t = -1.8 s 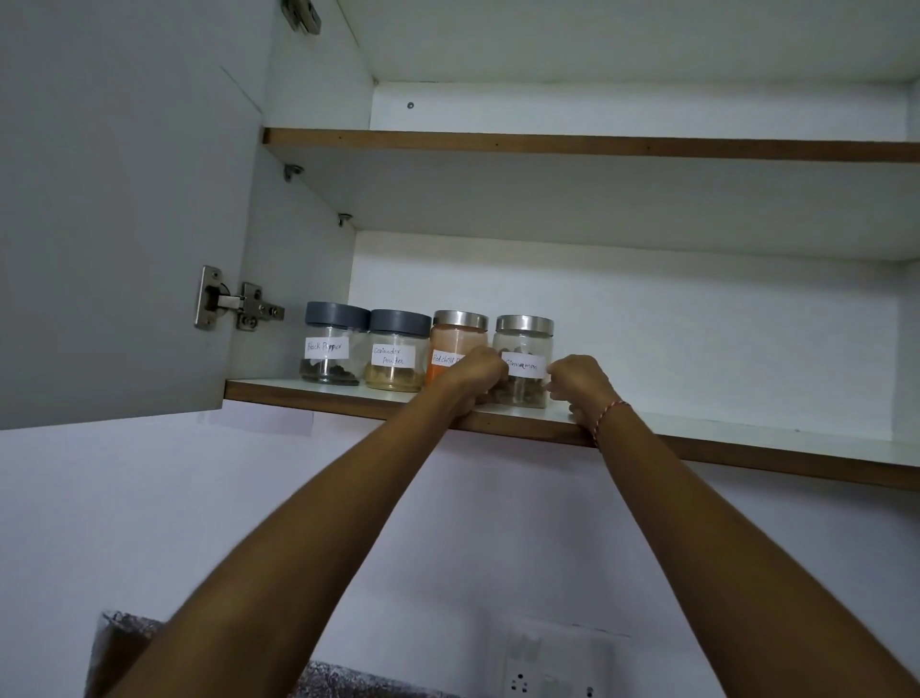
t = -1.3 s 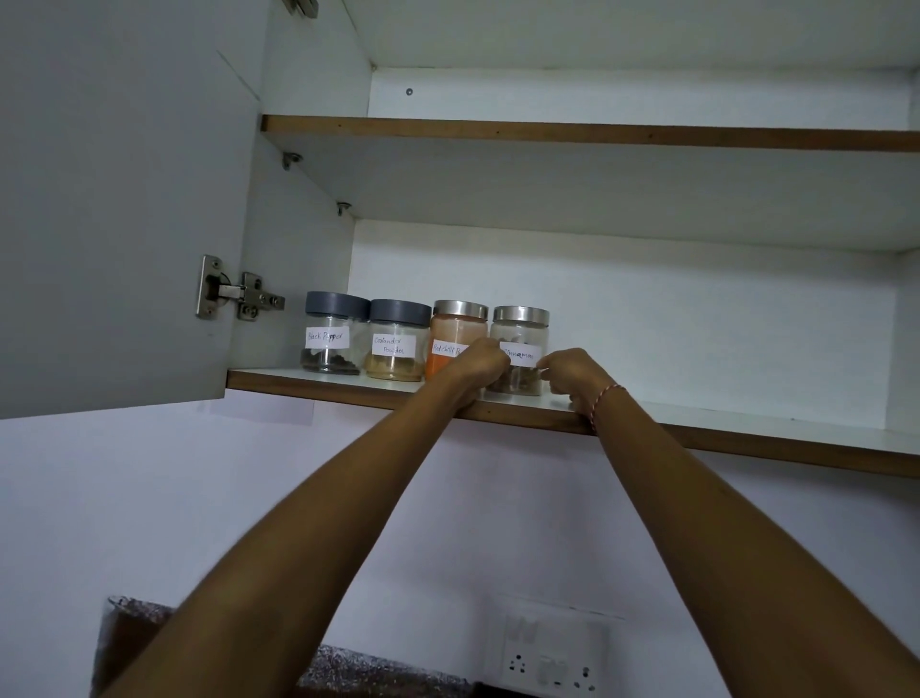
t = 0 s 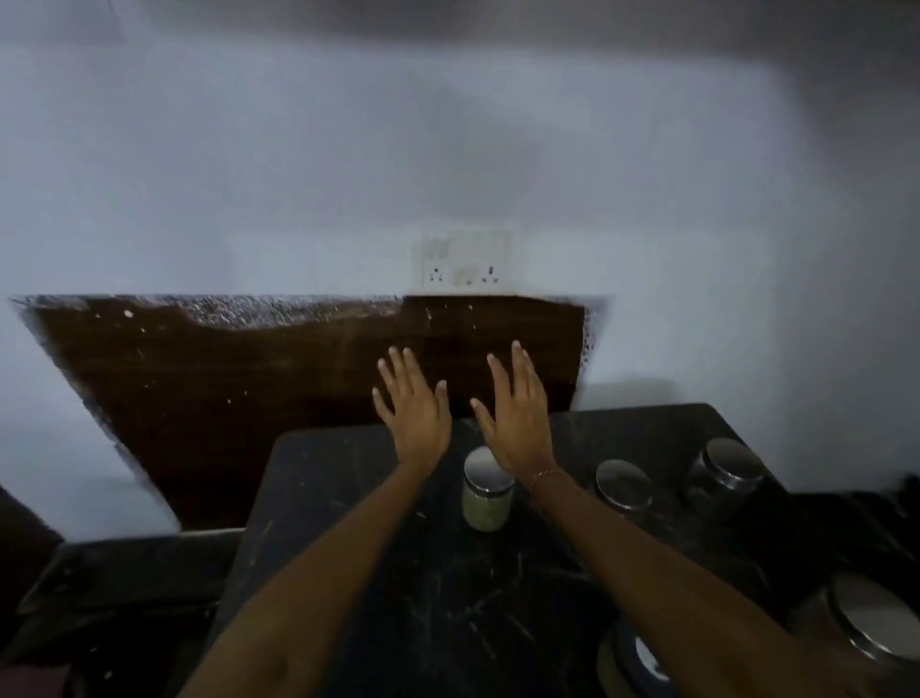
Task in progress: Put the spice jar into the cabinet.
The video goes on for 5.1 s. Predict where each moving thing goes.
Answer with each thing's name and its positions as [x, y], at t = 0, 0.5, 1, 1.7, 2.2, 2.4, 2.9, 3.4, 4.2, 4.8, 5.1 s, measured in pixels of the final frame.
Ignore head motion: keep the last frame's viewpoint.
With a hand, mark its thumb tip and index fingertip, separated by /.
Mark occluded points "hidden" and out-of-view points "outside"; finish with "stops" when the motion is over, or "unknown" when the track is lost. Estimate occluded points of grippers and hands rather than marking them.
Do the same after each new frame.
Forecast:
steel-lidded jar of green fennel seeds: [487, 489] [482, 482] [472, 467] [463, 451] [499, 461] [507, 455] [487, 401] [475, 207] outside outside outside
left hand: [441, 380]/[405, 348] [460, 461]/[478, 469] [432, 428]/[458, 445] [418, 402]/[458, 407] [453, 407]/[499, 415] [487, 423]/[505, 420] [459, 385]/[464, 369] [430, 207]/[418, 194] outside outside outside
right hand: [470, 399]/[491, 355] [464, 489]/[499, 440] [459, 440]/[479, 402] [458, 414]/[462, 400] [517, 409]/[490, 418] [523, 401]/[493, 409] [499, 402]/[486, 367] [495, 221]/[507, 170] outside outside outside

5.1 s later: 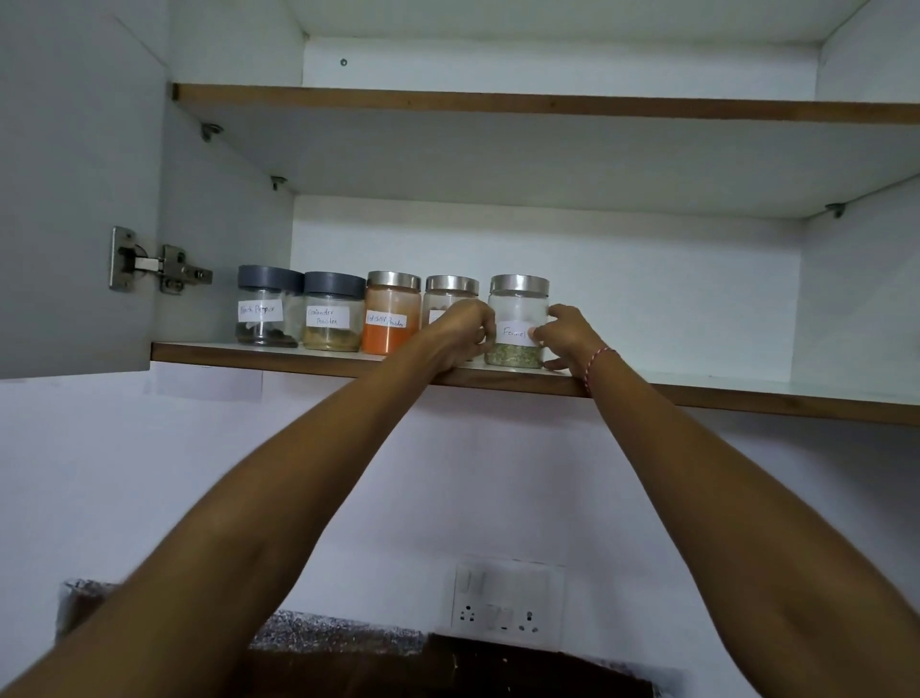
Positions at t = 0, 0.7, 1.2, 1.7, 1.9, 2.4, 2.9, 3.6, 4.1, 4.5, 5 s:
left hand: [489, 338]/[497, 318] [493, 339]/[497, 329] [504, 334]/[504, 302] [542, 671]/[532, 594] outside outside outside outside outside outside outside
right hand: [533, 336]/[537, 318] [535, 346]/[523, 339] [532, 323]/[542, 303] [543, 652]/[566, 588] outside outside outside outside outside outside outside

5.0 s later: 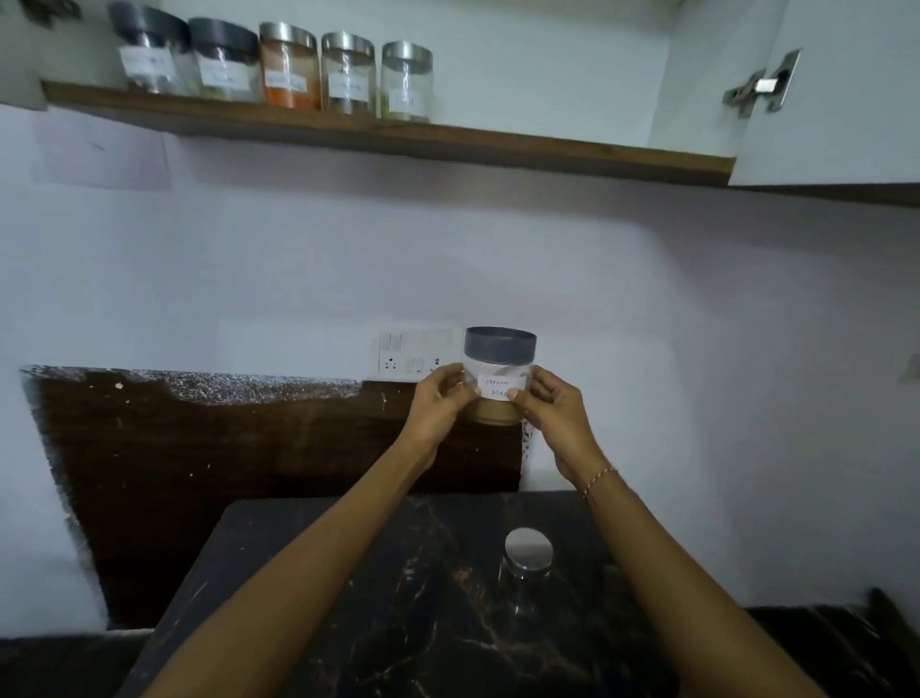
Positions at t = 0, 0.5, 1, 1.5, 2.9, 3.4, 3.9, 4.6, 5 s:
grey-lidded garam masala jar: [497, 376] [539, 216] [525, 70] [478, 85] [461, 96] stops
steel-lidded cloves jar: [526, 567] [526, 567] [526, 567] [526, 567] [526, 567] [526, 567] [526, 565] [514, 499] [521, 437]
left hand: [475, 386]/[464, 366] [511, 230]/[501, 214] [477, 91]/[490, 78] [445, 102]/[461, 92] [508, 330]/[504, 294] [518, 549]/[509, 512] [515, 539]/[512, 530] [517, 469]/[518, 475] [502, 421]/[512, 423]
right hand: [507, 390]/[516, 362] [562, 235]/[571, 202] [543, 86]/[552, 63] [502, 105]/[497, 92] [516, 316]/[537, 280] [515, 555]/[546, 507] [509, 562]/[536, 523] [526, 482]/[525, 469] [516, 456]/[532, 424]

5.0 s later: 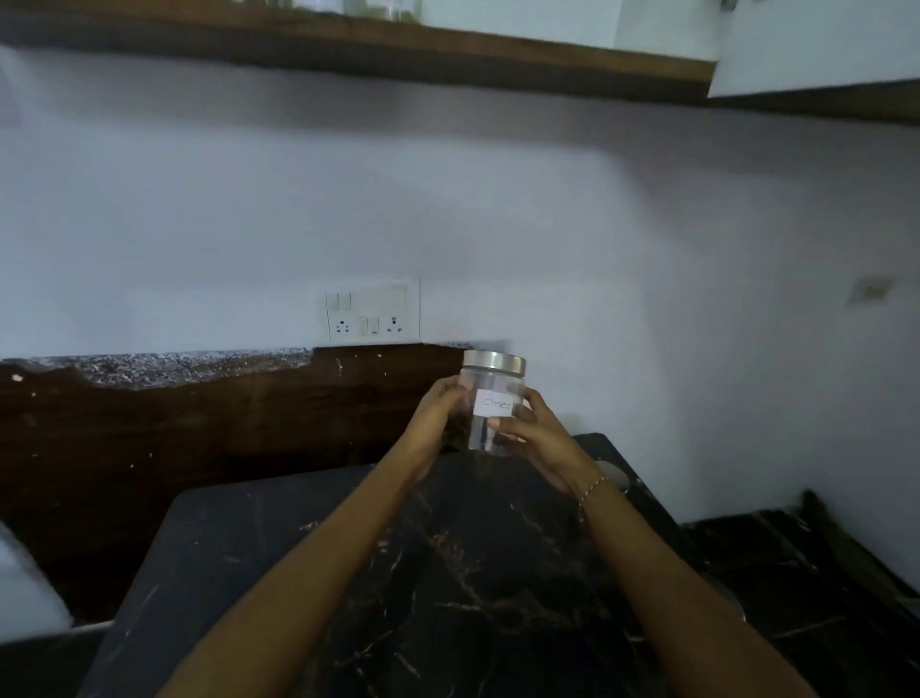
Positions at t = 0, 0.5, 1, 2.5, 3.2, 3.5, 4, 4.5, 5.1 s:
steel-lidded cloves jar: [490, 402] [482, 221] outside outside outside stops
left hand: [468, 387]/[479, 387] [464, 210]/[451, 203] outside [434, 11]/[445, 8] [484, 80]/[475, 21] [512, 281]/[498, 233] [671, 543]/[651, 484] [727, 645]/[681, 562] [690, 567]/[684, 543]
right hand: [486, 423]/[500, 385] [484, 243]/[515, 196] [506, 34]/outside [473, 34]/[480, 21] [495, 28]/outside [521, 256]/[542, 219] [705, 534]/[736, 501] [680, 658]/[730, 583] [676, 603]/[702, 547]

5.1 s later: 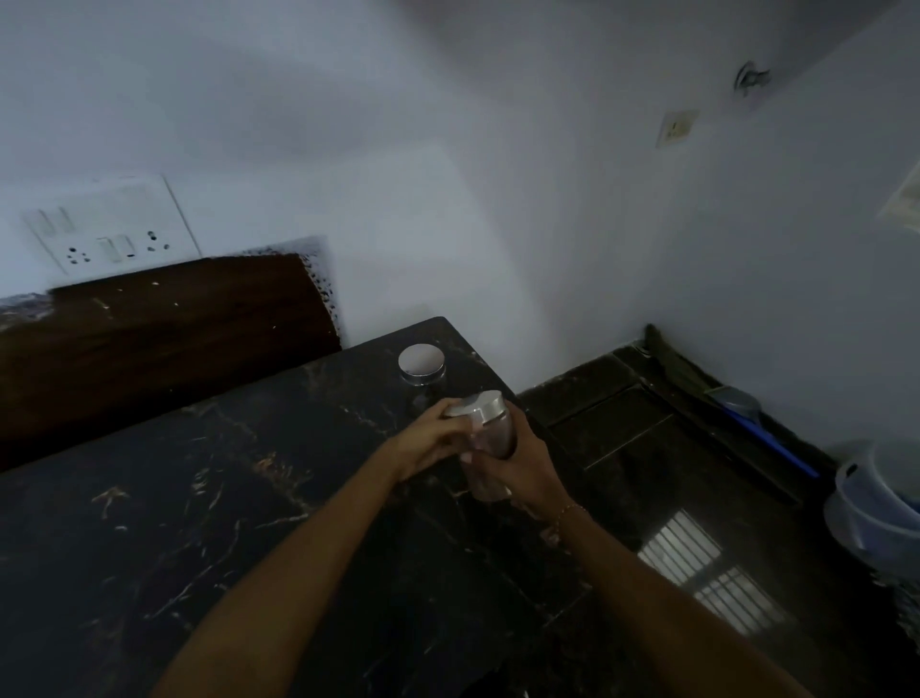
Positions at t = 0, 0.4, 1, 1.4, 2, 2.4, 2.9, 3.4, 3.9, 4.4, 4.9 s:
steel-lidded jar of brown tamarind: [486, 445] [460, 397] [469, 375] [427, 349] [263, 112] outside outside outside outside outside outside
left hand: [476, 423]/[476, 402] [456, 389]/[456, 376] [465, 387]/[455, 369] [411, 359]/[419, 333] [239, 134]/[238, 103] outside outside outside outside outside [341, 258]/[336, 210]
right hand: [459, 458]/[491, 401] [448, 424]/[478, 363] [450, 401]/[491, 340] [434, 366]/[443, 319] [288, 133]/[297, 83] outside outside outside outside outside [370, 240]/[383, 205]

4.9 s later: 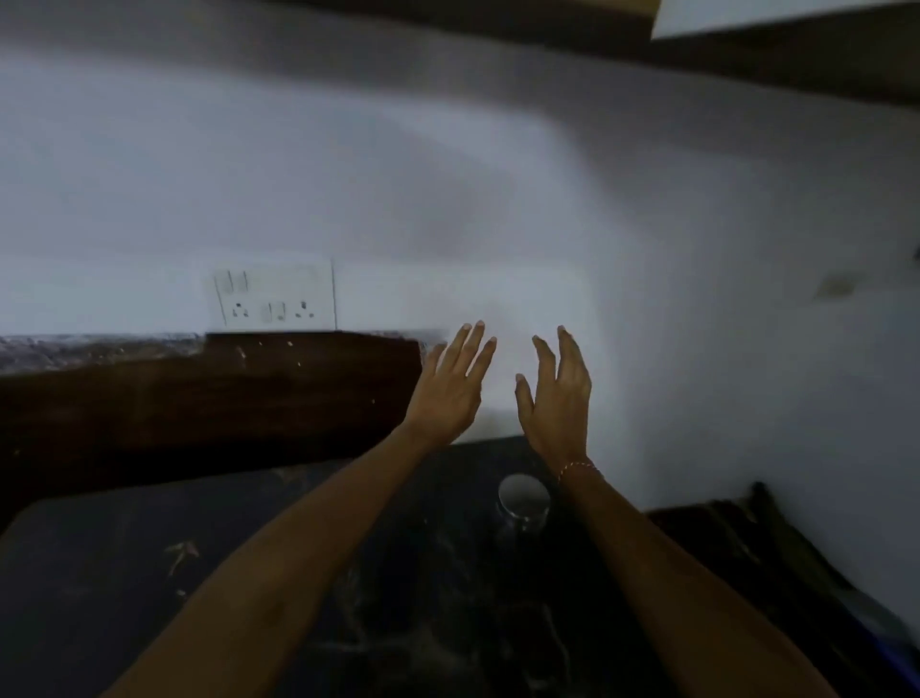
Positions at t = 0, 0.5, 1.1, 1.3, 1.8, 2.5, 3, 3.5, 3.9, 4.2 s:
steel-lidded black pepper jar: [522, 515] [521, 504] [495, 486] [464, 468] [432, 405] [384, 327] outside outside outside outside
left hand: [478, 381]/[486, 333] [513, 495]/[491, 459] [476, 461]/[482, 472] [453, 427]/[472, 451] [412, 381]/[427, 379] [382, 328]/[376, 282] [462, 13]/outside outside outside outside
right hand: [515, 372]/[536, 339] [495, 527]/[553, 471] [494, 486]/[519, 458] [483, 451]/[477, 431] [432, 401]/[455, 377] [381, 354]/[434, 288] [458, 79]/outside outside outside outside

